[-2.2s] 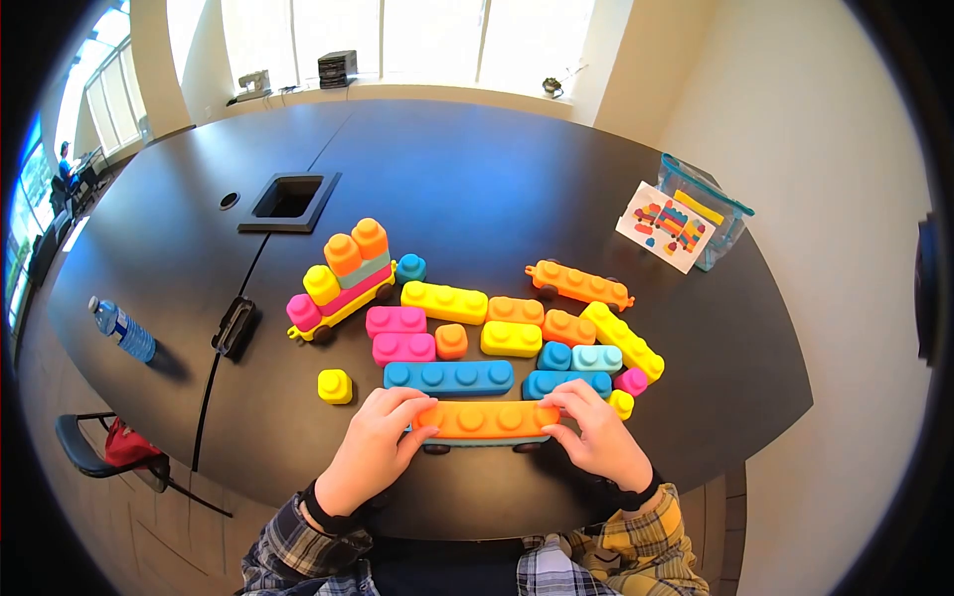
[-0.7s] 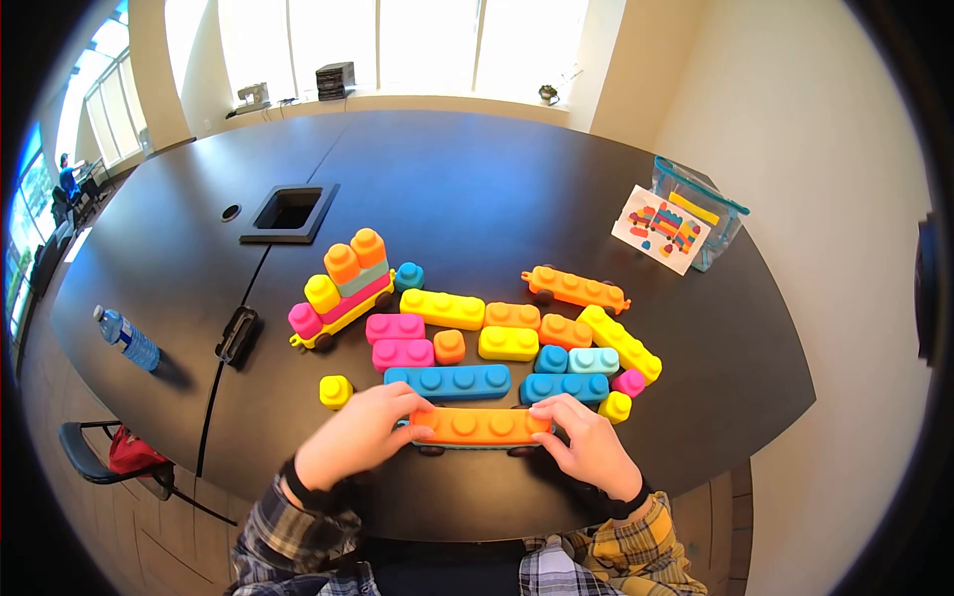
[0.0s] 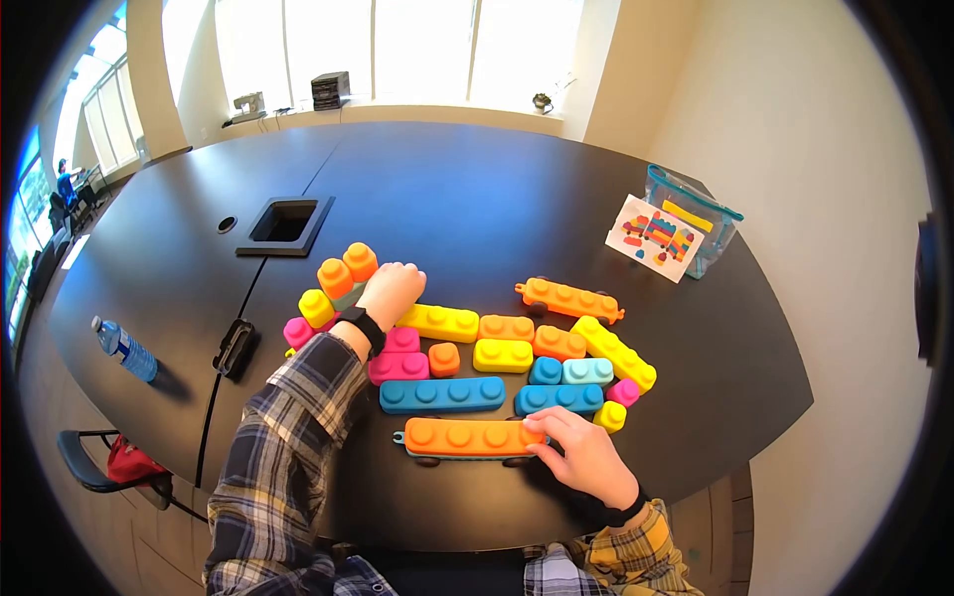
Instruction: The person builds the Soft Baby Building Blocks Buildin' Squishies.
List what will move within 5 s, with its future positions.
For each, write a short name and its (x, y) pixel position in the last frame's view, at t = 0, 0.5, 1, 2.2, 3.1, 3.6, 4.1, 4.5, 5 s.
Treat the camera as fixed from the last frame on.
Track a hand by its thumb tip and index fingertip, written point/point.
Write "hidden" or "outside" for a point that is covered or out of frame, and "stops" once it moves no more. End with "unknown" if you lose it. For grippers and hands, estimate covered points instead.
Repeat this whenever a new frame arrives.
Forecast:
blue one-stud block: (403, 342) (406, 389) (411, 427) (417, 434) (410, 433) (414, 433) stops
yellow three-stud block: (438, 322) (438, 322) (438, 322) (438, 322) (438, 322) (439, 316) (498, 413) (492, 427) (489, 430)
left hand: (407, 285)/(408, 284) (406, 395)/(420, 367) (407, 438)/(417, 410) (433, 455)/(428, 416) (416, 444)/(417, 418) stops

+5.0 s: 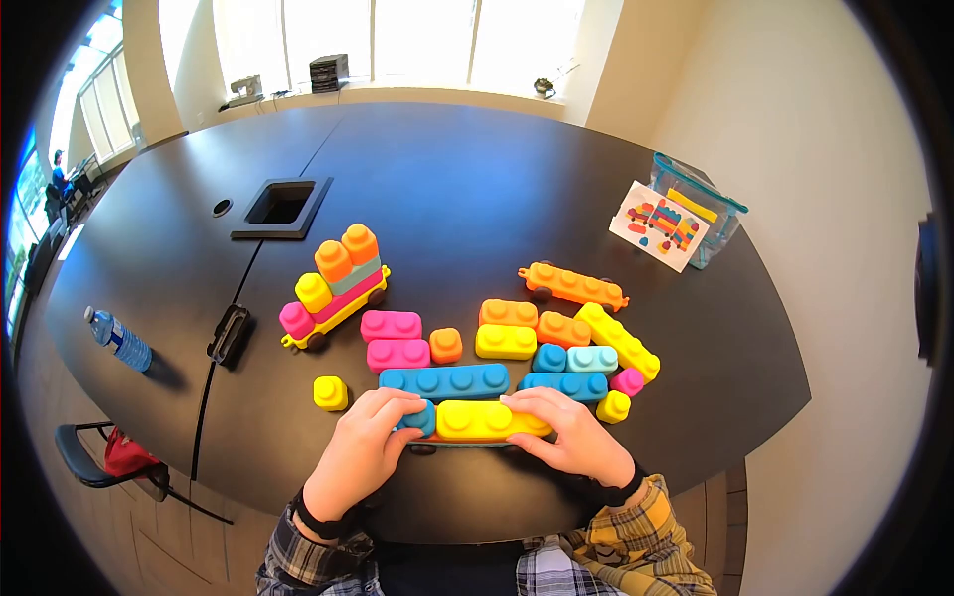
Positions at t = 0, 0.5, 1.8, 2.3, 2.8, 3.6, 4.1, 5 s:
yellow three-stud block: (493, 420) (495, 420) (498, 420) (498, 421) (498, 422) (496, 421) (491, 425) (487, 440)
pink two-stud block: (391, 325) (391, 325) (391, 321) (433, 399) (437, 413) stops
pink two-stud block: (398, 353) (398, 353) (398, 353) (398, 353) (398, 353) (400, 353) (452, 352) (515, 412)
left hand: (416, 428)/(419, 405) (415, 429)/(419, 404) (369, 329)/(389, 305) (404, 424)/(428, 378) (412, 438)/(438, 394) (374, 365)/(386, 338) (417, 371)/(433, 319) (424, 437)/(426, 389)
right hand: (510, 438)/(503, 397) (528, 442)/(530, 395) (533, 434)/(538, 397) unknown

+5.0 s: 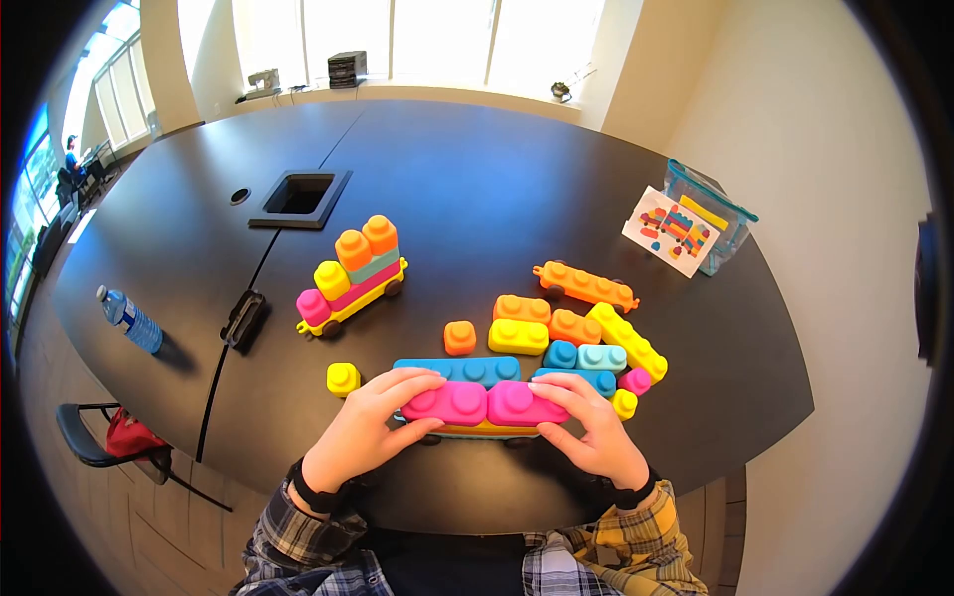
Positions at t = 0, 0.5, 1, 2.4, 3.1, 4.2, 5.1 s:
pink two-stud block: (444, 402) (445, 402) hidden (447, 416) stops
pink two-stud block: (528, 402) (526, 406) (527, 403) (527, 411) (522, 422) stops
long blue four-stud block: (458, 370) (458, 370) (458, 370) (489, 375) (489, 392) (494, 393) (497, 393)
orange one-stud block: (459, 337) (459, 337) (459, 337) (459, 337) (459, 337) hidden (430, 375)
right hand: (539, 420)/(531, 379) (531, 414)/(523, 386) (539, 415)/(542, 375) (560, 396)/(582, 336) (545, 406)/(551, 365) stops

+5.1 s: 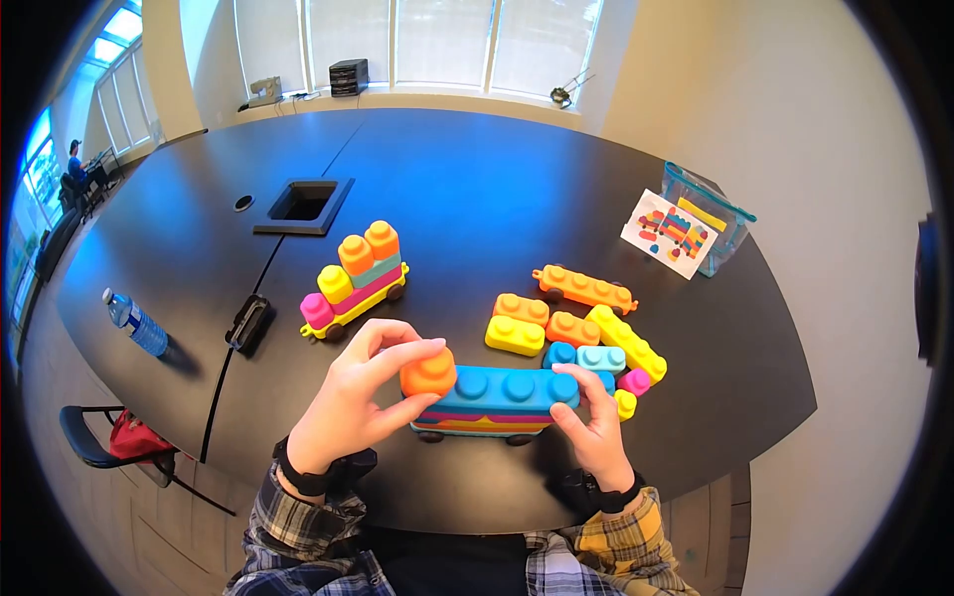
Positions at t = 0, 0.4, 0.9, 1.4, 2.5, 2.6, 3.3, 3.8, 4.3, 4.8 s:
long orange four-stud block: (480, 428) (477, 426) (479, 427) (486, 277) (480, 274) stops
light blue wheeled wagon base: (477, 434) (474, 432) (477, 435) (485, 285) (477, 285) stops
yellow three-stud block: (492, 422) (490, 421) (492, 421) (501, 268) (494, 263) stops
pink two-stud block: (449, 417) (446, 415) (445, 415) (455, 247) stops
pink two-stud block: (520, 419) (518, 417) (525, 419) (538, 258) (512, 250) stops
long blue four-stud block: (493, 390) (491, 389) (496, 390) (504, 219) (487, 222) stops
orange one-stud block: (428, 371) (421, 373) (426, 376) (431, 190) (440, 200) stops
yellow wagon with stacked blocks: (358, 285) (358, 285) (358, 285) (358, 285) (379, 271) (382, 272) (360, 286) stops
orange wheeled wagon base: (586, 288) (586, 288) (586, 288) (586, 288) (586, 288) (586, 288) (574, 281) (568, 291) (479, 421) (489, 420)
left hand: (429, 396)/(442, 343) (420, 402)/(428, 349) (422, 425)/(428, 385) (426, 257)/(428, 221) (390, 265)/(382, 214) (398, 270)/(388, 219) (412, 319)/(409, 270) (406, 380)/(405, 326) (453, 450)/(459, 396) (447, 445)/(453, 401)
right hand: (546, 404)/(554, 365) (546, 407)/(551, 366) (536, 424)/(545, 381) (546, 272)/(562, 228) (518, 266)/(526, 234) (517, 265)/(526, 234) (593, 303)/(590, 278) (592, 325)/(592, 287) (498, 445)/(496, 410) (517, 437)/(512, 410)

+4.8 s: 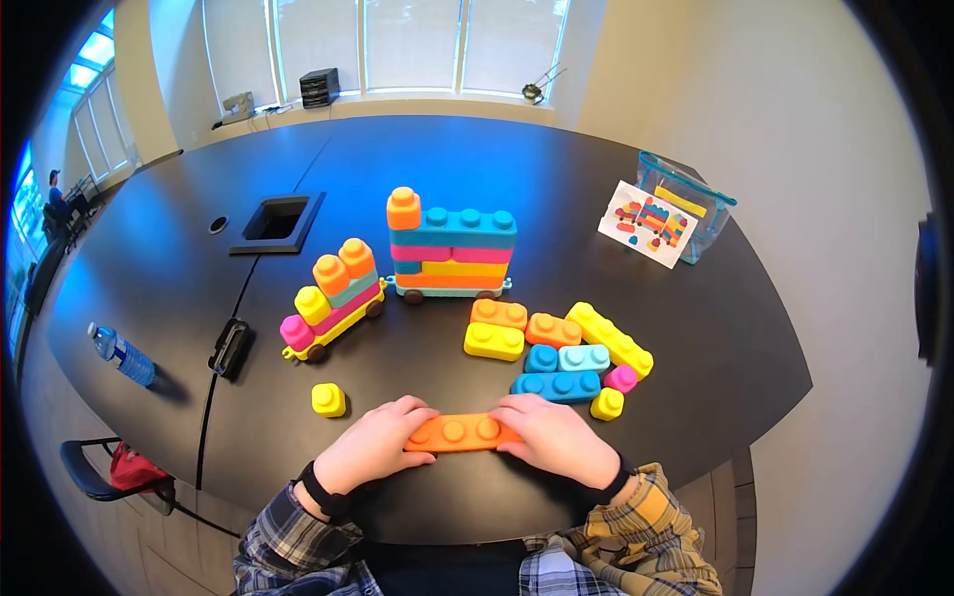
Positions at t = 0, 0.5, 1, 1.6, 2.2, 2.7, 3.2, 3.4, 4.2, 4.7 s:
orange wheeled wagon base: (468, 432) (471, 427) (465, 432) (445, 450) (455, 444) (457, 443) stops
blue three-stud block: (556, 386) (556, 386) (556, 388) (466, 422) (454, 425) stops
yellow one-stud block: (607, 404) (607, 404) (607, 404) (607, 404) (607, 404) (607, 404) (607, 404) (607, 404) (606, 403) (526, 419)
left hand: (432, 457)/(435, 413) (432, 455)/(438, 409) (429, 449)/(434, 404) (409, 438)/(415, 384) (418, 442)/(421, 404) stops
right hand: (502, 444)/(495, 417) (517, 431)/(514, 417) (587, 388)/(595, 370) (507, 425)/(519, 399) (488, 428)/(501, 405) (486, 431)/(501, 410) (483, 429)/(498, 411) (484, 429)/(497, 408) (606, 408)/(610, 386) (536, 432)/(527, 400)

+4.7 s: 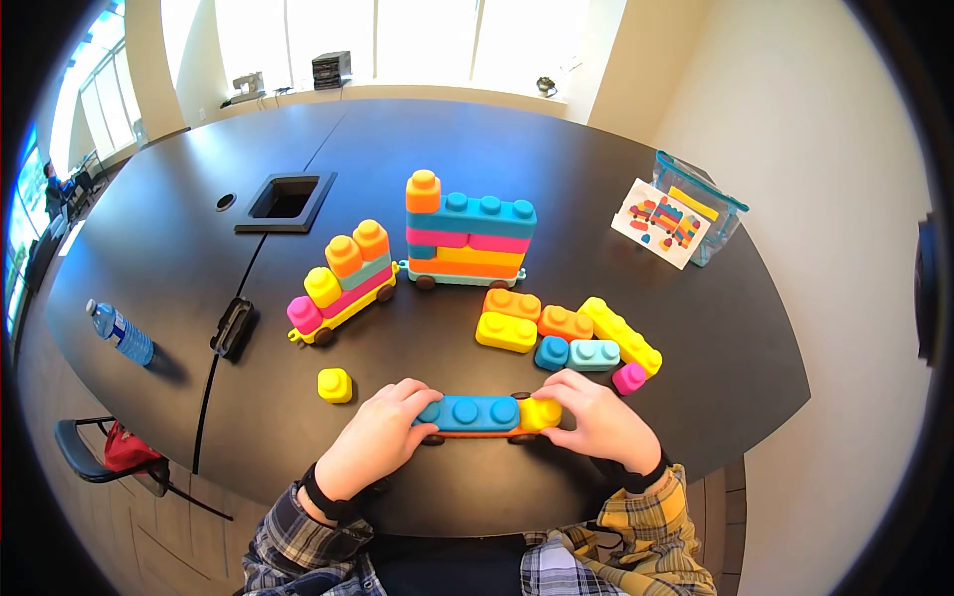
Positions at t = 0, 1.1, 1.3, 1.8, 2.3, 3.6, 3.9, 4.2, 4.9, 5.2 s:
blue three-stud block: (467, 413) (465, 414) (466, 414) (465, 413) (467, 426) (495, 414) (495, 414) (495, 413) (467, 424) (467, 424)
orange two-stud block: (565, 323) (565, 323) (565, 323) (571, 318) (460, 402) (445, 407) (445, 407) (445, 405) stops
orange two-stud block: (511, 304) (511, 304) (511, 304) (511, 304) (511, 304) (511, 304) (510, 304) (532, 299) (520, 401) (519, 402)
left hand: (432, 427)/(437, 397) (433, 427)/(437, 396) (434, 427)/(438, 397) (432, 432)/(426, 392) (432, 430)/(426, 391) (438, 428)/(431, 382) (437, 426)/(429, 384) (437, 423)/(429, 382) stops
right hand: (548, 426)/(541, 394) (535, 422)/(529, 379) (568, 343)/(572, 309) (582, 324)/(589, 306) (481, 410)/(482, 376) (530, 301)/(539, 290) (524, 304)/(535, 295) (549, 306)/(557, 292) (520, 413)/(513, 375) (515, 417)/(511, 378)

